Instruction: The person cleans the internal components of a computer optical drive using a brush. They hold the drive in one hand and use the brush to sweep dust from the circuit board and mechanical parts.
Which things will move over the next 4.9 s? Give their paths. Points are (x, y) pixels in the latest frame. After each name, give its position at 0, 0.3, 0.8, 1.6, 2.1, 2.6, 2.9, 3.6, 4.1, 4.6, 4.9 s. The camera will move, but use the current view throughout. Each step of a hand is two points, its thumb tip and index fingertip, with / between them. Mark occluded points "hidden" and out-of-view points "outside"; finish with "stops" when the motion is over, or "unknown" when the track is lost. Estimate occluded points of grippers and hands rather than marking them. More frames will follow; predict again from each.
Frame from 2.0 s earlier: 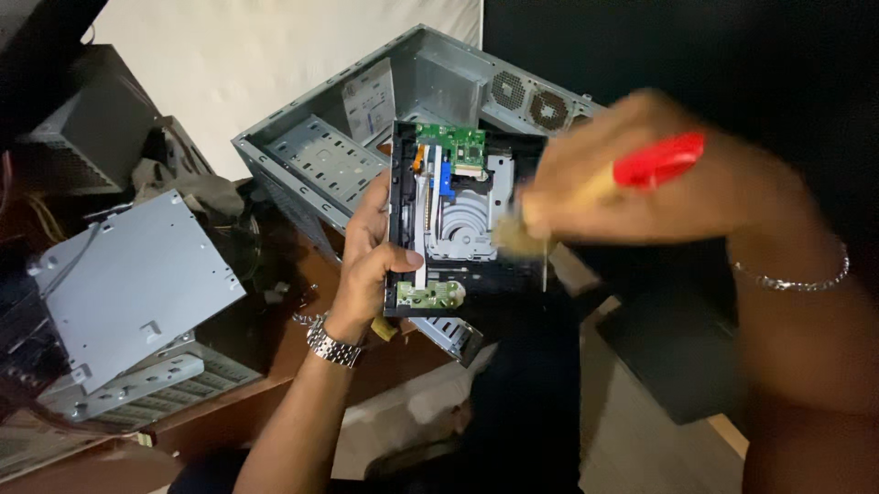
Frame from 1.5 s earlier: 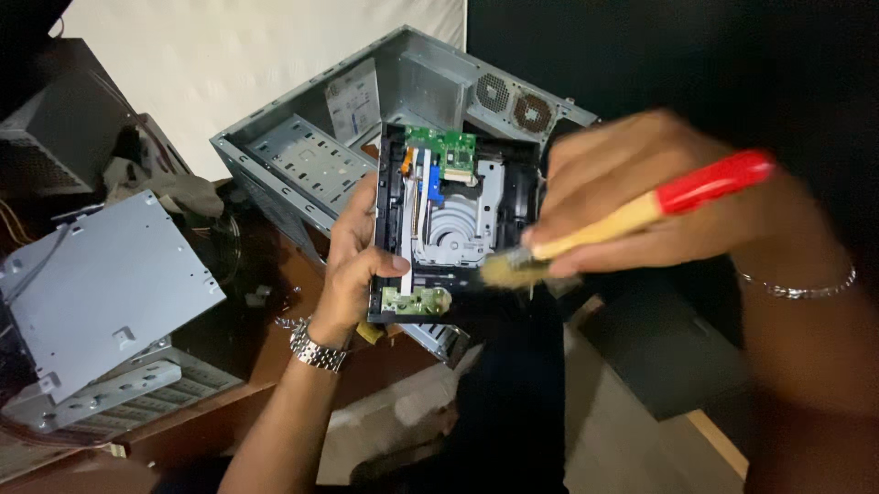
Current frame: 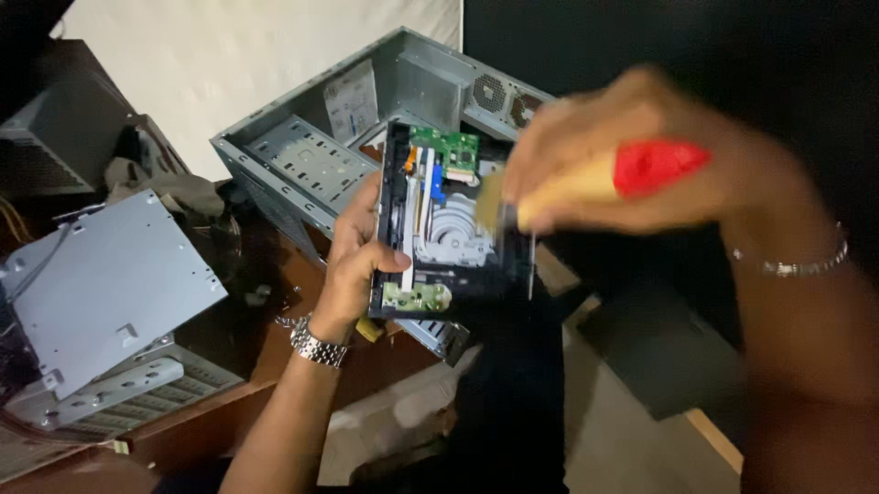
wooden paintbrush with red tip: (588, 184) (608, 107) (491, 87) (565, 185) (593, 234) (613, 245) (635, 137) (611, 179) (613, 116) (576, 157) (560, 103)
left hand: (405, 258)/(419, 180) (406, 256)/(415, 173) (434, 260)/(382, 148) (433, 271)/(346, 135) (447, 255)/(348, 134) (447, 252)/(351, 135) stops
right hand: (540, 244)/(515, 220) (500, 140)/(519, 114) (419, 85)/(437, 102) (464, 226)/(478, 214) (545, 282)/(544, 254) (544, 282)/(551, 262) (543, 124)/(575, 121) (535, 167)/(569, 187) (535, 123)/(554, 116) (515, 162)/(525, 159) (495, 113)/(508, 98)

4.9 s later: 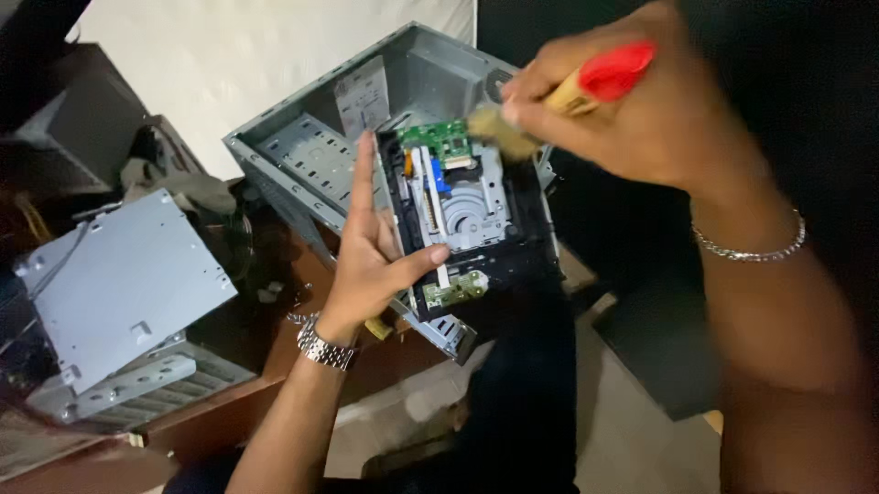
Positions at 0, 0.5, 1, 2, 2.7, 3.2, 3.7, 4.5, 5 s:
open black optical drive: (467, 217) (466, 216) (463, 211) (476, 254) (469, 260) (475, 269) (468, 264) (473, 257) (459, 262)
wooden paintbrush with red tip: (566, 99) (488, 94) (579, 184) (555, 213) (552, 214) (512, 219) (523, 230) (508, 196) (518, 240)
left hand: (445, 249)/(360, 135) (445, 249)/(357, 136) (438, 260)/(349, 139) (421, 252)/(363, 177) (452, 320)/(419, 181) (484, 368)/(460, 187) (487, 363)/(457, 183) (492, 353)/(448, 181) (487, 349)/(458, 175)
right hand: (498, 110)/(512, 94) (441, 95)/(464, 89) (526, 169)/(541, 179) (504, 212)/(559, 233) (497, 213)/(511, 199) (503, 233)/(482, 213) (487, 249)/(493, 242) (476, 208)/(493, 203) (505, 247)/(488, 239)

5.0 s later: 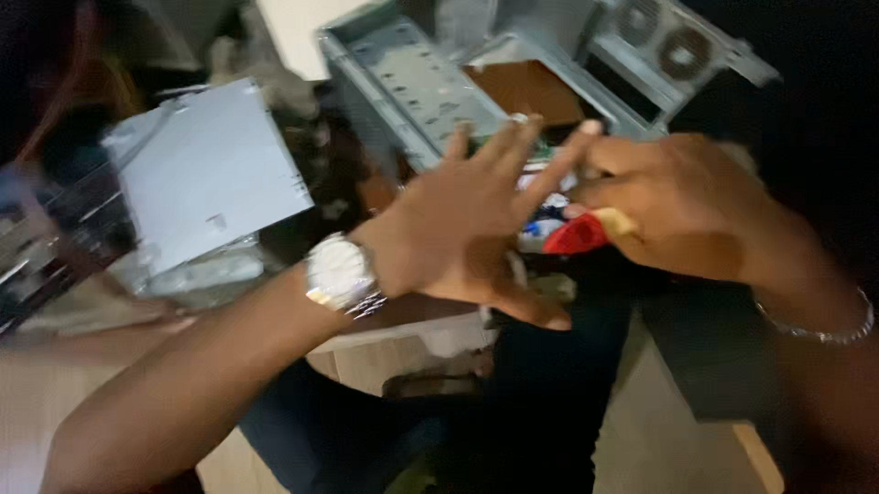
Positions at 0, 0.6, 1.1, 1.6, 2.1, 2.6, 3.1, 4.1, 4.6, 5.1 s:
open black optical drive: (552, 231) (567, 233) (579, 237) (577, 241) (577, 242) (572, 237) stops
wooden paintbrush with red tip: (625, 220) (618, 196) (626, 224) (609, 219) (619, 222) (651, 228) (639, 189) (616, 197) (635, 233) (613, 188)
left hand: (563, 334)/(589, 128) (567, 346)/(604, 130) (565, 351)/(611, 137) (567, 354)/(615, 137) (565, 352)/(604, 138) (573, 348)/(598, 148) (584, 346)/(599, 133) (576, 350)/(602, 129) (573, 352)/(607, 135) (571, 346)/(612, 134)
right hand: (606, 224)/(589, 210) (599, 193)/(593, 182) (600, 210)/(628, 230) (599, 206)/(607, 215) (596, 199)/(623, 227) (635, 236)/(596, 219) (598, 199)/(604, 187) (595, 196)/(589, 187) (614, 218)/(597, 227) (594, 199)/(593, 182)

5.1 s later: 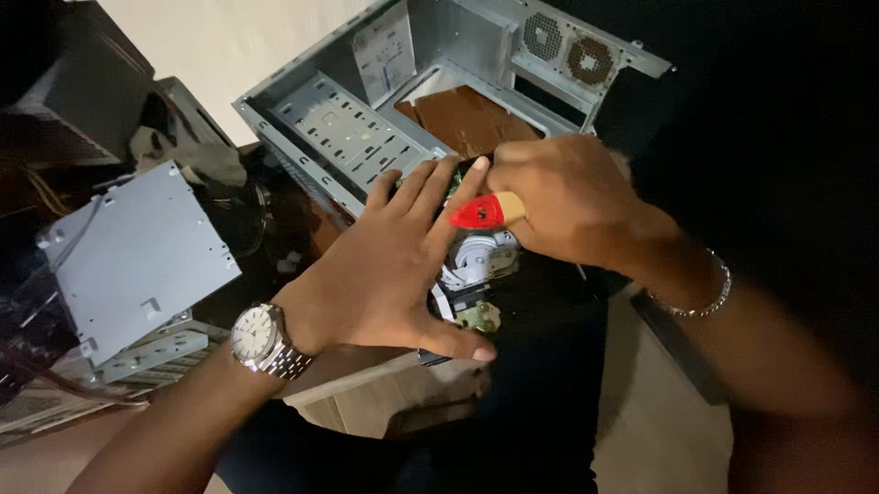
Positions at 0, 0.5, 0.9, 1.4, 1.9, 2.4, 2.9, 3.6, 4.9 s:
open black optical drive: (488, 254) (492, 264) (486, 257) (477, 236) (474, 249) (475, 254) (477, 252) (483, 238) (491, 224)
wooden paintbrush with red tip: (522, 204) (530, 241) (565, 189) (615, 238) (637, 303) (570, 271) (536, 265) (596, 250) (586, 186)
left hand: (493, 366)/(487, 162) (496, 365)/(489, 165) (489, 367)/(494, 164) (402, 312)/(423, 136) (482, 364)/(461, 164) (470, 363)/(465, 164) (462, 366)/(463, 168) (523, 359)/(457, 165) (567, 300)/(493, 157)
right hand: (507, 217)/(502, 202) (521, 247)/(508, 239) (527, 205)/(502, 147) (566, 236)/(565, 176) (570, 293)/(576, 239) (522, 276)/(481, 255) (483, 269)/(495, 266) (534, 238)/(556, 240) (550, 208)/(576, 201)

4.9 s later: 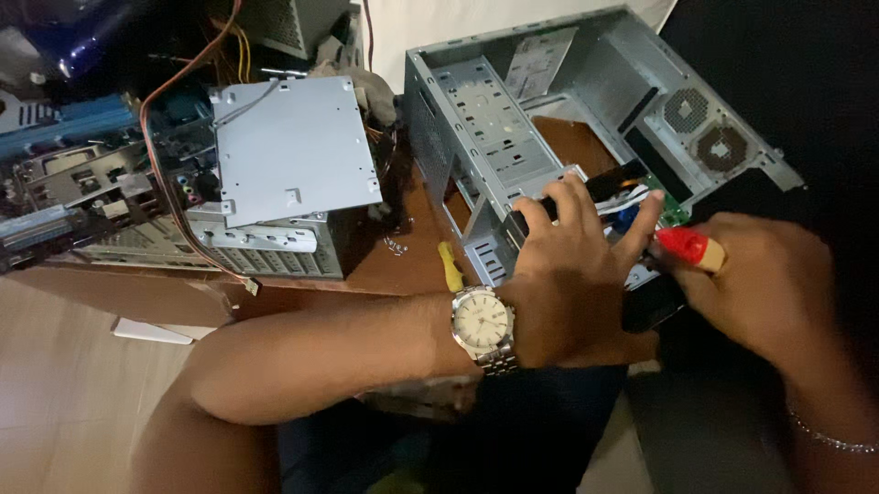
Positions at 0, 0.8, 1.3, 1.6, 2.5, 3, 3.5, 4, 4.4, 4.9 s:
open black optical drive: (611, 254) (607, 251) (620, 247) (629, 250) (628, 256) (632, 258) (634, 260) (623, 262) (639, 263) (632, 257)
wooden paintbrush with red tip: (714, 257) (687, 272) (750, 296) (742, 335) (708, 344) (718, 343) (714, 341) (706, 347) (716, 344) (719, 344)
left hand: (666, 348)/(660, 197) (671, 342)/(658, 192) (616, 359)/(651, 185) (667, 322)/(665, 230) (679, 300)/(667, 225) (676, 305)/(666, 234) (681, 283)/(635, 245) (682, 315)/(644, 258) (672, 303)/(626, 261) (694, 334)/(654, 255)
right hand: (669, 262)/(696, 266) (656, 282)/(675, 278) (681, 284)/(692, 248) (691, 318)/(698, 257) (630, 334)/(683, 273) (640, 331)/(687, 274) (636, 334)/(684, 273) (628, 332)/(682, 279) (637, 331)/(701, 276) (638, 327)/(696, 280)

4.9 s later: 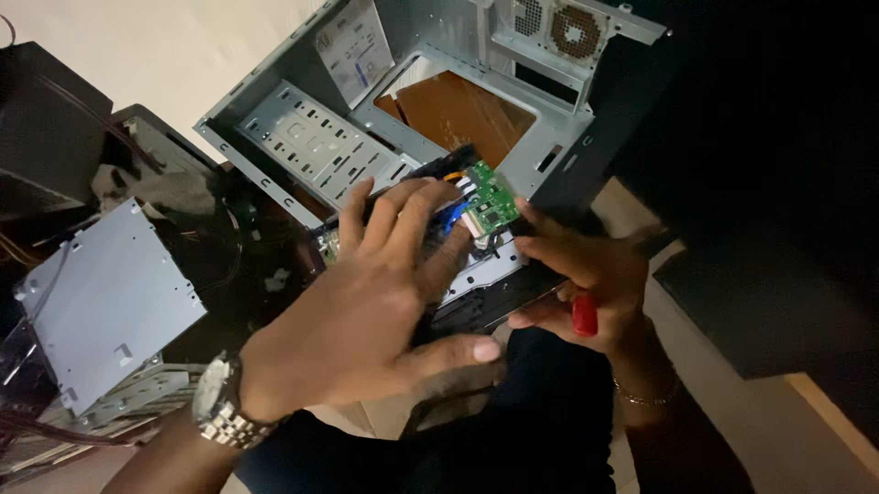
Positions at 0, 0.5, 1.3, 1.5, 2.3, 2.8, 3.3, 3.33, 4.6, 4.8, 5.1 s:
open black optical drive: (439, 261) (431, 270) (424, 241) (392, 180) (386, 148) (384, 170) (391, 174) stops
wooden paintbrush with red tip: (585, 302) (579, 299) (616, 316) (600, 278) (533, 210) (509, 263) (542, 280) (523, 296) (467, 275) (437, 268) (444, 279)
left hand: (493, 348)/(466, 244) (422, 370)/(410, 267) (354, 340)/(328, 224) (316, 247)/(318, 169) (322, 169)/(307, 111) (319, 196)/(310, 122) (334, 208)/(319, 127) (332, 209)/(318, 128) (314, 199)/(324, 135) (303, 205)/(328, 137) (312, 199)/(325, 138)
right hand: (504, 316)/(529, 245) (506, 320)/(522, 245) (523, 310)/(556, 246) (503, 260)/(535, 198) (443, 193)/(451, 178) (460, 270)/(443, 255) (479, 314)/(463, 273) (464, 328)/(450, 285) (393, 232)/(415, 251) (383, 223)/(388, 234) (372, 244)/(384, 263)

